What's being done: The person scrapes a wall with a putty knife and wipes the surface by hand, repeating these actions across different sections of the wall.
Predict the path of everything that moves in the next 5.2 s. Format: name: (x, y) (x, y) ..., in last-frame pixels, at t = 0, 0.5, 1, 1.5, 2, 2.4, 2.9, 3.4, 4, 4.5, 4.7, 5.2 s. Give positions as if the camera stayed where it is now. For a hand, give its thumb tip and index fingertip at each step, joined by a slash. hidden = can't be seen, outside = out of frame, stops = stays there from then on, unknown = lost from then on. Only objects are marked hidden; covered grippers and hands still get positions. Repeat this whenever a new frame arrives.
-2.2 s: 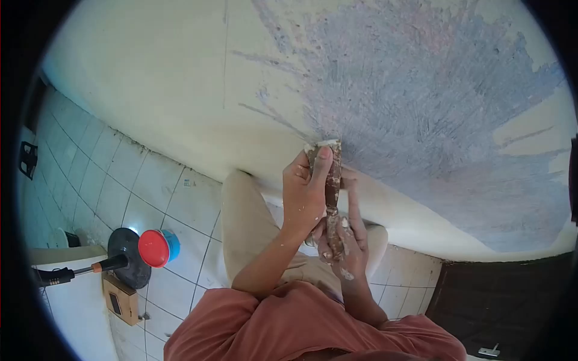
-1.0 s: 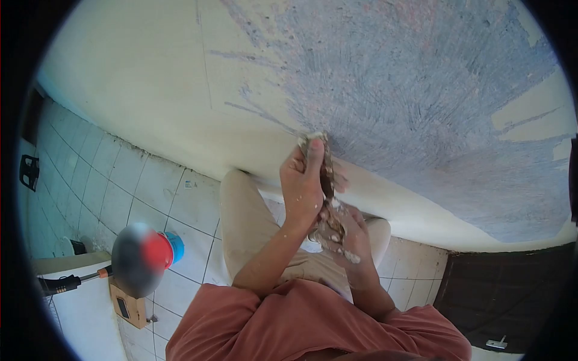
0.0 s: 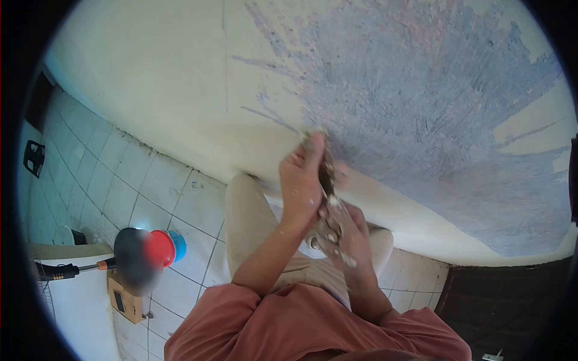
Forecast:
paint-crusted metal putty knife: (327, 183) (392, 224) (392, 233) (393, 242) (393, 243) (369, 204) (342, 180) (316, 189) (306, 182) (304, 175) (301, 170) (303, 178)
left hand: (311, 129)/(326, 151) (268, 109)/(236, 82) (319, 113)/(308, 68) (346, 59)/outside (328, 219)/(333, 193) (348, 206)/(351, 171) (282, 160)/(280, 149) (306, 146)/(321, 154) (304, 142)/(317, 158) (303, 134)/(311, 156) (301, 127)/(308, 150) (303, 139)/(310, 161)
right hand: (336, 199)/(325, 216) (389, 247)/(379, 248) (386, 256)/(381, 256) (388, 264)/(384, 261) (394, 262)/(387, 249) (379, 232)/(382, 200) (351, 203)/(343, 176) (319, 204)/(308, 209) (304, 202)/(286, 218) (295, 197)/(285, 209) (292, 192)/(280, 205) (297, 197)/(284, 209)

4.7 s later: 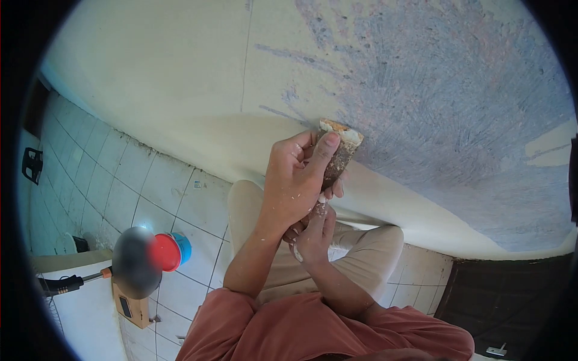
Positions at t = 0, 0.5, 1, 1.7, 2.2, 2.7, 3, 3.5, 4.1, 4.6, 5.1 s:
paint-crusted metal putty knife: (331, 176) (330, 184) (330, 178) (322, 175) (321, 172) (321, 177) (319, 167) (318, 167) (320, 177) (327, 183) (402, 232)
left hand: (336, 131)/(340, 155) (335, 143)/(340, 166) (334, 137)/(341, 156) (326, 130)/(333, 154) (320, 130)/(333, 143) (323, 130)/(330, 150) (317, 121)/(331, 140) (311, 122)/(327, 143) (314, 125)/(330, 149) (319, 140)/(334, 159) (389, 144)/(370, 101)
right hand: (317, 199)/(304, 212) (321, 202)/(306, 216) (322, 199)/(306, 220) (314, 197)/(294, 214) (315, 196)/(293, 210) (316, 198)/(297, 218) (316, 187)/(294, 209) (316, 192)/(298, 212) (316, 193)/(304, 212) (325, 205)/(309, 220) (404, 244)/(392, 252)

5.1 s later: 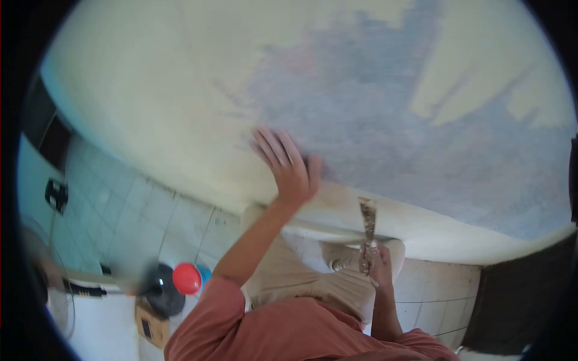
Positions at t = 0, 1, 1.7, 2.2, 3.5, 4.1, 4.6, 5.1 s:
paint-crusted metal putty knife: (369, 232) (390, 236) (353, 230) (314, 212) (310, 214) (308, 204) (311, 209) (316, 211)
left hand: (317, 154)/(286, 128) (301, 61)/(291, 7) (317, 205)/(344, 203) (295, 180)/(313, 193) (301, 181)/(316, 194) (299, 173)/(313, 187) (303, 179)/(317, 191) (309, 179)/(322, 192)
right hand: (372, 243)/(363, 251) (391, 250)/(377, 247) (362, 252)/(346, 249) (321, 228)/(312, 240) (313, 224)/(302, 237) (311, 219)/(303, 235) (311, 226)/(298, 231) (315, 226)/(305, 237)

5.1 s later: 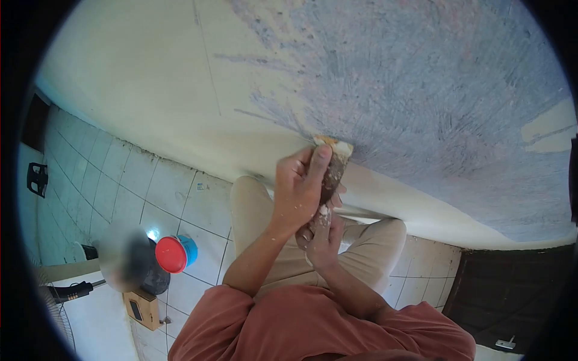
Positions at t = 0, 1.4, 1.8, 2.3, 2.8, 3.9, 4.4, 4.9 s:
paint-crusted metal putty knife: (328, 190) (322, 184) (324, 180) (333, 195) (336, 192) (345, 197) (332, 191) (320, 190)
left hand: (327, 146)/(338, 165) (320, 141)/(333, 161) (320, 132)/(336, 154) (328, 153)/(342, 171) (332, 147)/(344, 166) (328, 158)/(346, 174) (309, 155)/(336, 171) (301, 149)/(326, 163)
right hand: (322, 209)/(308, 222) (321, 207)/(307, 221) (325, 206)/(310, 222) (329, 212)/(311, 226) (333, 210)/(316, 225) (346, 216)/(336, 223) (337, 218)/(333, 227) (325, 214)/(322, 225)

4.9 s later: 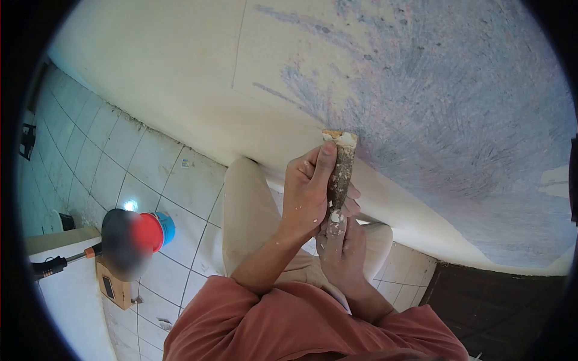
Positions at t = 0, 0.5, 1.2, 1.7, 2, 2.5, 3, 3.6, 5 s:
paint-crusted metal putty knife: (338, 191) (335, 183) (321, 174) (363, 203) (382, 220) (417, 237) (430, 248) (438, 248) (502, 245)
left hand: (328, 144)/(350, 163) (320, 134)/(341, 161) (312, 127)/(329, 154) (357, 162)/(356, 178) (377, 78)/(332, 29) (497, 124)/(534, 68) (506, 151)/(543, 130) unknown
right hand: (337, 217)/(330, 227) (334, 210)/(326, 220) (323, 201)/(316, 209) (364, 221)/(350, 236) (382, 238)/(369, 249) (413, 252)/(400, 260) (424, 262)/(411, 267) (430, 261)/(419, 266) (490, 273)/(487, 237)

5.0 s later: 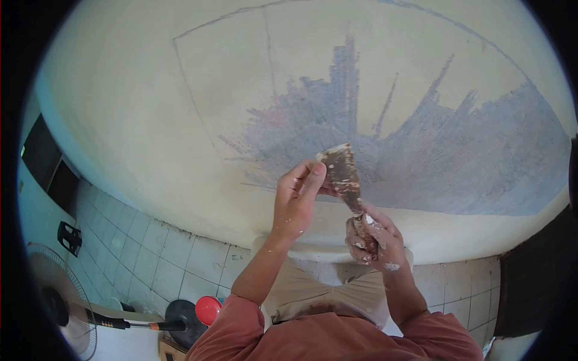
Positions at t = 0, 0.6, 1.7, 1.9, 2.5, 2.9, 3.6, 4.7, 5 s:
paint-crusted metal putty knife: (351, 197) (443, 190) (470, 156) (474, 147) (470, 141) (475, 137) (467, 151) (483, 135) (482, 145)
left hand: (317, 164)/(331, 166) (414, 209)/(413, 190) (460, 132)/(481, 156) (464, 121)/(484, 147) (460, 120)/(478, 140) (467, 118)/(485, 133) (459, 126)/(476, 148) (476, 106)/(492, 129) (478, 118)/(492, 141)
right hand: (366, 218)/(345, 199) (433, 216)/(454, 182) (465, 169)/(471, 140) (475, 158)/(481, 128) (467, 152)/(476, 120) (470, 148)/(479, 115) (462, 164)/(470, 134) (488, 140)/(490, 113) (486, 149)/(487, 126)

